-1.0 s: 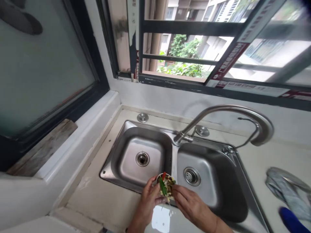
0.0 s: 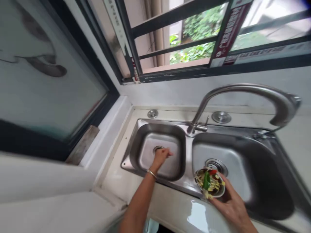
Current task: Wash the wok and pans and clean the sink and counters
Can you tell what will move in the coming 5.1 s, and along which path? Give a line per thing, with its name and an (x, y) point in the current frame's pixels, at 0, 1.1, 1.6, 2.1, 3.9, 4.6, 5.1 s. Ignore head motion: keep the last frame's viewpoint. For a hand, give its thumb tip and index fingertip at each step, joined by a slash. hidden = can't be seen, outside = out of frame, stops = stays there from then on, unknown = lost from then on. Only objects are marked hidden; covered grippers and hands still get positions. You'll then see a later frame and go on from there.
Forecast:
metal sink strainer basket: (212, 183) (214, 185) (218, 195) (230, 210) hidden hidden hidden
vegetable scraps: (210, 182) (213, 187) (216, 195) (227, 209) hidden hidden hidden
left hand: (168, 149)/(172, 154) (166, 152)/(165, 153) stops
right hand: (206, 193)/(213, 173) (204, 192)/(216, 175) (206, 199)/(222, 183) (219, 213)/(238, 201) unknown

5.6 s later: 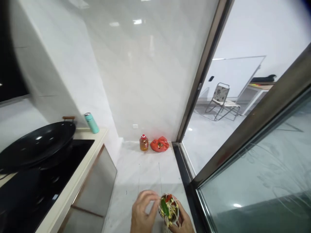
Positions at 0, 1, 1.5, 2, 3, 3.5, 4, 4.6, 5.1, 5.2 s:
metal sink strainer basket: (169, 208) (166, 128) (165, 138) (164, 139) (163, 139) (163, 138) (165, 139) (164, 136) (164, 142) (165, 141)
vegetable scraps: (168, 208) (166, 133) (166, 143) (165, 143) (163, 144) (163, 144) (163, 144) (163, 144) (163, 144) hidden
left hand: (157, 199)/(159, 197) (157, 132)/(156, 133) (161, 136)/(160, 138) (158, 134)/(158, 135) (158, 134)/(158, 134) (158, 134)/(158, 134) (159, 134)/(159, 135) (159, 136)/(159, 137) stops
right hand: (167, 220)/(168, 196) (163, 128)/(167, 128) (163, 138)/(166, 138) unknown

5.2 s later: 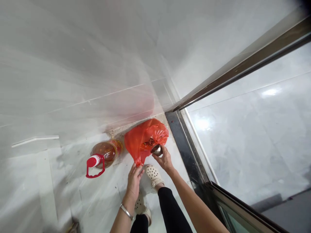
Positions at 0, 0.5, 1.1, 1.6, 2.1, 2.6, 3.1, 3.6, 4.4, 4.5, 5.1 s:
metal sink strainer basket: (157, 151) (153, 156) (152, 153) (150, 146) (153, 144) (153, 145) (151, 143) (149, 142) (151, 143) (151, 142) (154, 146)
left hand: (140, 166)/(139, 161) (134, 165)/(132, 158) (150, 154)/(154, 148) (147, 156)/(155, 153) (151, 156)/(156, 149) (149, 154)/(153, 147) (143, 155)/(149, 147) (147, 151)/(150, 144) (139, 154)/(141, 149) (138, 154)/(142, 148) (147, 154)/(150, 150)
right hand: (152, 157)/(156, 147) (152, 165)/(155, 149) (151, 162)/(152, 147) (150, 154)/(152, 139) (154, 151)/(154, 138) (154, 152)/(152, 140) (152, 147)/(150, 138) (152, 147)/(146, 139) (151, 148)/(153, 137) (151, 149)/(152, 138) (154, 152)/(158, 141)

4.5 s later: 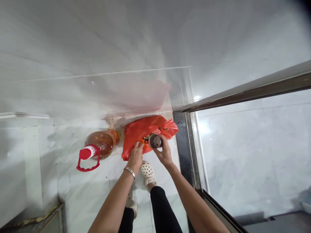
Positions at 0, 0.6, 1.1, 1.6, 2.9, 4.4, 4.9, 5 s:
metal sink strainer basket: (155, 141) (160, 147) (157, 150) (156, 151) (155, 142) hidden hidden hidden
left hand: (140, 151)/(144, 145) (150, 154)/(154, 150) (152, 151)/(154, 149) (152, 152)/(152, 153) (134, 153)/(134, 156) unknown
right hand: (155, 148)/(158, 137) (158, 153)/(165, 142) (156, 156)/(161, 144) (156, 158)/(157, 145) (151, 146)/(157, 137) unknown

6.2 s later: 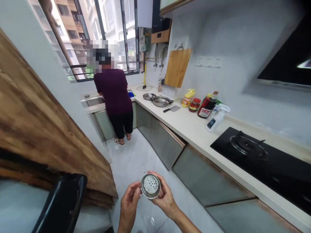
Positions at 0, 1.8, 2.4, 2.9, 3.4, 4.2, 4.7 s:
metal sink strainer basket: (151, 186) hidden hidden (153, 129) (160, 128) (148, 120) (144, 116)

